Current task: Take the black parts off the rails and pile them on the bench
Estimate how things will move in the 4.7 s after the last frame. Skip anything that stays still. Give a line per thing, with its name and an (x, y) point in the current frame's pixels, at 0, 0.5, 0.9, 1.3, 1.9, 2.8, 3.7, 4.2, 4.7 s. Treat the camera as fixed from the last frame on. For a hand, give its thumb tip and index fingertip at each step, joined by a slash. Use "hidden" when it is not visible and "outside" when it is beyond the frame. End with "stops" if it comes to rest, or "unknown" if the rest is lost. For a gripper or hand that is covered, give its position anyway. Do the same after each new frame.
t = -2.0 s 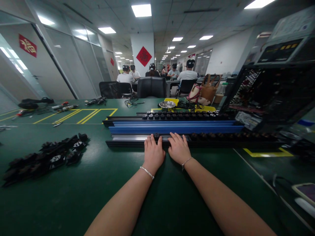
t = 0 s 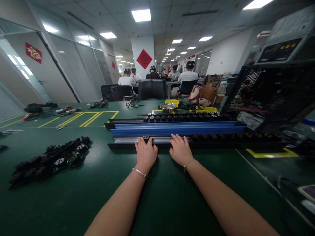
small black plastic part: (147, 138) (146, 138) (145, 138) (143, 138) (141, 137) (140, 137) (137, 137) (134, 137) (130, 137)
left hand: (153, 145)/(150, 137) (151, 143)/(150, 138) (150, 143)/(149, 137) (149, 143)/(148, 137) (146, 142)/(146, 137) (144, 141)/(144, 137) (143, 141)/(142, 136) (139, 141)/(139, 136) (136, 140)/(135, 136)

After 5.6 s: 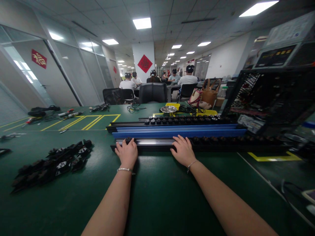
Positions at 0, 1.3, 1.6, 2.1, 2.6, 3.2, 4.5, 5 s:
small black plastic part: (128, 140) (120, 140) (118, 140) (117, 141) (115, 141) (111, 141) (88, 147) hidden
left hand: (133, 143)/(133, 139) (124, 142)/(124, 139) (121, 142)/(123, 139) (121, 141)/(123, 139) (119, 142)/(121, 139) (115, 141)/(116, 139) (93, 150)/(90, 148) (117, 141)/(115, 137)

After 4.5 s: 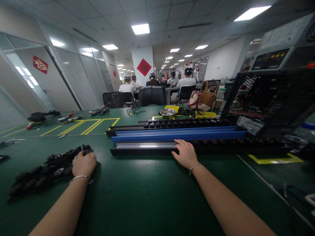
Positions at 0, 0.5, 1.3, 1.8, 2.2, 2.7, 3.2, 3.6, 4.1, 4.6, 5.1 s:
small black plastic part: hidden hidden hidden hidden (186, 141) (184, 142) (184, 142) (184, 142) (181, 142) (178, 143) (176, 144)
long black and silver rail: (193, 147) (193, 147) (191, 147) (187, 147) stops
left hand: (92, 155)/(89, 153) (116, 145)/(114, 141) (166, 152)/(166, 151) (161, 151)/(160, 151) (161, 151)/(161, 150) (160, 150)/(162, 143) (162, 151)/(163, 144) stops
right hand: (173, 151)/(174, 150) (173, 152)/(174, 150) (183, 145)/(180, 141) (182, 144)/(181, 139) (182, 145)/(182, 139) (181, 145)/(179, 140) (182, 145)/(183, 137) (182, 145)/(184, 138) (181, 146)/(181, 139) (180, 147)/(178, 140) (179, 148)/(176, 141)

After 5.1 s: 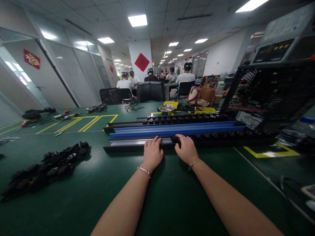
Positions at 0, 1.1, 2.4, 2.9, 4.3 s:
small black plastic part: (175, 140) (172, 140) (172, 141) (167, 141) (161, 141)
left hand: (161, 149)/(161, 139) (161, 149)/(160, 137) (168, 154)/(170, 139) (169, 154)/(169, 139) (168, 152)/(165, 139)
right hand: (178, 143)/(175, 136) (176, 145)/(171, 137) (175, 147)/(171, 142) (174, 150)/(168, 145) (173, 146)/(172, 145)

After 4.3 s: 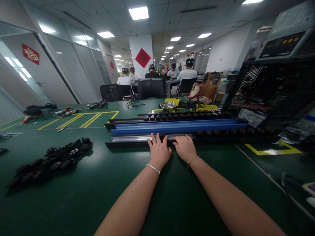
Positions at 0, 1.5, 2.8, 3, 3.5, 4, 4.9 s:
small black plastic part: (162, 138) (158, 137) (151, 136) (150, 136) (150, 135) (147, 135) (144, 135)
left hand: (169, 148)/(166, 136) (168, 143)/(162, 135) (160, 140)/(155, 134) unknown

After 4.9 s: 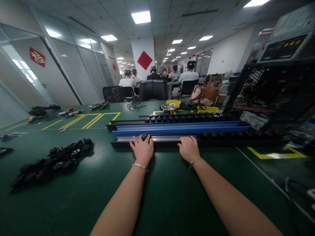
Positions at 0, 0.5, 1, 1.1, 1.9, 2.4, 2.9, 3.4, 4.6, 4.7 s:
small black plastic part: (145, 137) (144, 137) (140, 136) (138, 137) (132, 137) (130, 137) (127, 137) (126, 136) (114, 137) (113, 137)
left hand: (151, 140)/(149, 136) (152, 139)/(150, 135) (147, 138)/(145, 135) (145, 138)/(144, 135) (137, 138)/(137, 135) (134, 137)/(135, 135) (131, 136)/(132, 136) (130, 136)/(131, 136) (117, 137)/(120, 135) (116, 137)/(119, 135)

